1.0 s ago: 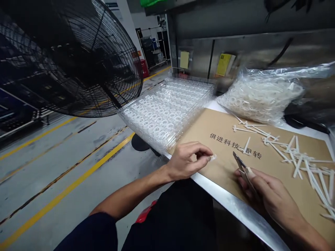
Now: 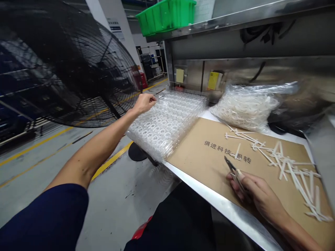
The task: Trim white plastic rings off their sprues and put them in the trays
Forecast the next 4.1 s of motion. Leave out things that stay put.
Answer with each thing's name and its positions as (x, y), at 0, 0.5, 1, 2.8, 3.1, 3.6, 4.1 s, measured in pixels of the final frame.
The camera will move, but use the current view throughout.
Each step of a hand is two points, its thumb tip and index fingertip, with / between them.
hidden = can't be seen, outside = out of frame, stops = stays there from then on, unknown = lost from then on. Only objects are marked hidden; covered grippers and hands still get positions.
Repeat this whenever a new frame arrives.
metal flush cutters with cream handles: (234, 173) (232, 163) hidden (249, 173) (230, 175) stops
white plastic ring: hidden hidden hidden (210, 152) (211, 157) (214, 159) (215, 161)
white plastic ring: hidden hidden hidden (229, 147) (233, 150) (236, 154) (237, 156)
white plastic sprue: hidden hidden hidden (220, 149) (222, 153) (226, 156) (228, 158)
left hand: (154, 103)/(157, 102) (329, 148)/(325, 146) outside (212, 159)/(209, 150) (214, 160)/(213, 153) (217, 164)/(216, 155) (218, 165)/(218, 156)
right hand: (236, 170)/(228, 182) (232, 174)/(232, 167) (226, 179)/(236, 187) (269, 196)/(264, 198) (232, 179)/(230, 189) (232, 178)/(228, 189) (231, 179)/(227, 188)

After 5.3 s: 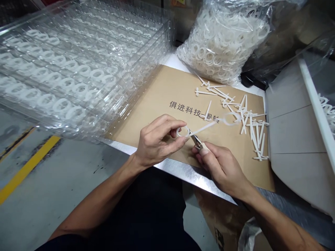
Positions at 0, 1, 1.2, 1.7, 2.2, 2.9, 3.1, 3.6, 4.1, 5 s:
metal flush cutters with cream handles: (198, 142) (198, 141) (198, 142) (197, 142) (201, 142) (198, 142) (197, 142) (195, 143) (196, 148) (196, 152)
white plastic ring: (183, 132) (181, 130) (182, 131) (181, 131) (177, 133) (40, 20) (61, 35) hidden hidden hidden
white plastic ring: (230, 119) hidden hidden hidden hidden hidden hidden hidden hidden (179, 113)
white plastic sprue: (209, 124) hidden hidden hidden hidden hidden hidden hidden (267, 116) (191, 112)
left hand: (187, 135)/(189, 126) (190, 141)/(183, 126) (190, 141)/(183, 126) (190, 140)/(184, 124) (184, 145)/(180, 127) (48, 27)/(52, 24) (60, 20)/(57, 14) (199, 46)/(192, 48) (251, 127)/(245, 123) (183, 114)/(175, 111)
right hand: (200, 146)/(195, 159) (201, 145)/(204, 163) (201, 146)/(205, 163) (200, 145)/(198, 160) (203, 145)/(194, 154) (201, 144)/(194, 156) (201, 145)/(197, 160) (197, 149)/(197, 159) (198, 156)/(203, 166) (200, 159)/(202, 169)

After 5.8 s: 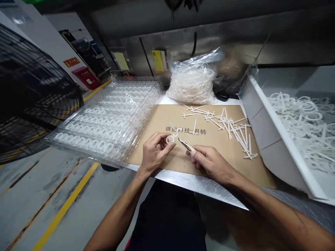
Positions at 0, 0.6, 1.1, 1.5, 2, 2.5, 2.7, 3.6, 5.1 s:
white plastic sprue: (179, 131) (180, 135) (182, 136) (183, 138) (183, 138) (183, 139) (187, 142) hidden hidden
right hand: (191, 152)/(195, 163) (189, 155)/(192, 166) (190, 155)/(190, 164) (190, 155)/(190, 165) (190, 155)/(190, 165) (189, 155)/(190, 165) (190, 153)/(191, 164) (191, 149)/(197, 164) (191, 150)/(188, 159)

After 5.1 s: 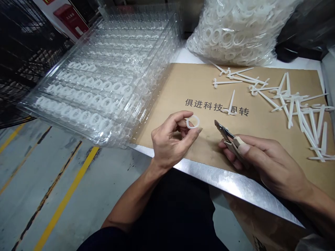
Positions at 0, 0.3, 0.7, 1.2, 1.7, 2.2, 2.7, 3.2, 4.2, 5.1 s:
metal flush cutters with cream handles: (230, 138) (229, 137) (230, 137) (228, 139) (229, 142) (222, 137) (213, 134) (224, 128) (251, 112) (233, 143)
white plastic ring: (193, 121) (193, 123) (188, 123) (26, 64) (93, 60) hidden hidden hidden hidden hidden
white plastic ring: hidden hidden hidden hidden hidden hidden hidden hidden (182, 126) (191, 122)
white plastic sprue with ring: hidden hidden hidden hidden hidden hidden hidden hidden (202, 129) (218, 112)
left hand: (201, 128)/(192, 114) (201, 131)/(193, 113) (196, 131)/(192, 113) (20, 67)/(33, 45) (94, 67)/(97, 64) (185, 6)/(185, 8) outside unknown
right hand: (235, 142)/(221, 151) (234, 142)/(224, 154) (234, 142)/(222, 148) (233, 144)/(221, 151) (235, 146)/(223, 154) (227, 140)/(219, 151) (213, 147)/(216, 128) (216, 150)/(219, 144) (250, 123)/(251, 107) (242, 153)/(220, 145)

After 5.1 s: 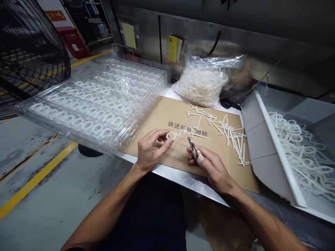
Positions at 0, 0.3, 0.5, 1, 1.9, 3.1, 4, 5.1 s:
metal flush cutters with cream handles: (194, 150) (189, 154) stops
white plastic ring: (171, 136) (174, 141) (175, 141) (176, 142) (177, 143) (173, 142) stops
white plastic sprue with ring: (186, 131) (191, 133) (190, 135) (193, 135) (193, 136) hidden hidden hidden
left hand: (171, 139)/(171, 133) (175, 145)/(175, 136) (177, 146)/(175, 135) (178, 147)/(177, 136) (179, 148)/(179, 137) (175, 146)/(172, 136) stops
right hand: (197, 155)/(188, 152) (192, 157)/(186, 163) (192, 158)/(185, 165) (192, 157)/(185, 164) (191, 155)/(192, 168) (191, 155)/(188, 167) (190, 155)/(190, 167) (191, 155)/(191, 168)

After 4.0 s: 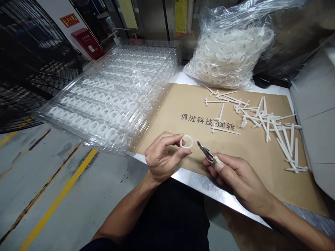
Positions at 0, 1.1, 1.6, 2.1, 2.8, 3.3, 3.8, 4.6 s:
metal flush cutters with cream handles: (208, 155) (209, 156) (210, 156) (210, 156) (211, 155) (206, 149) (209, 144) (209, 144)
white plastic ring: (186, 142) (186, 143) (186, 143) (186, 143) (185, 143) (193, 151) (210, 156) (212, 160)
left hand: (192, 149)/(185, 136) (193, 150)/(184, 137) (193, 152)/(183, 137) (193, 150)/(183, 138) (193, 151)/(182, 140) (199, 160)/(190, 146) (213, 162)/(209, 156) (209, 166)/(209, 165)
right hand: (212, 159)/(212, 174) (213, 159)/(214, 175) (214, 161)/(213, 174) (213, 161)/(211, 173) (213, 160)/(208, 172) (205, 170)/(200, 145) (204, 169)/(205, 148) (207, 167)/(210, 152)

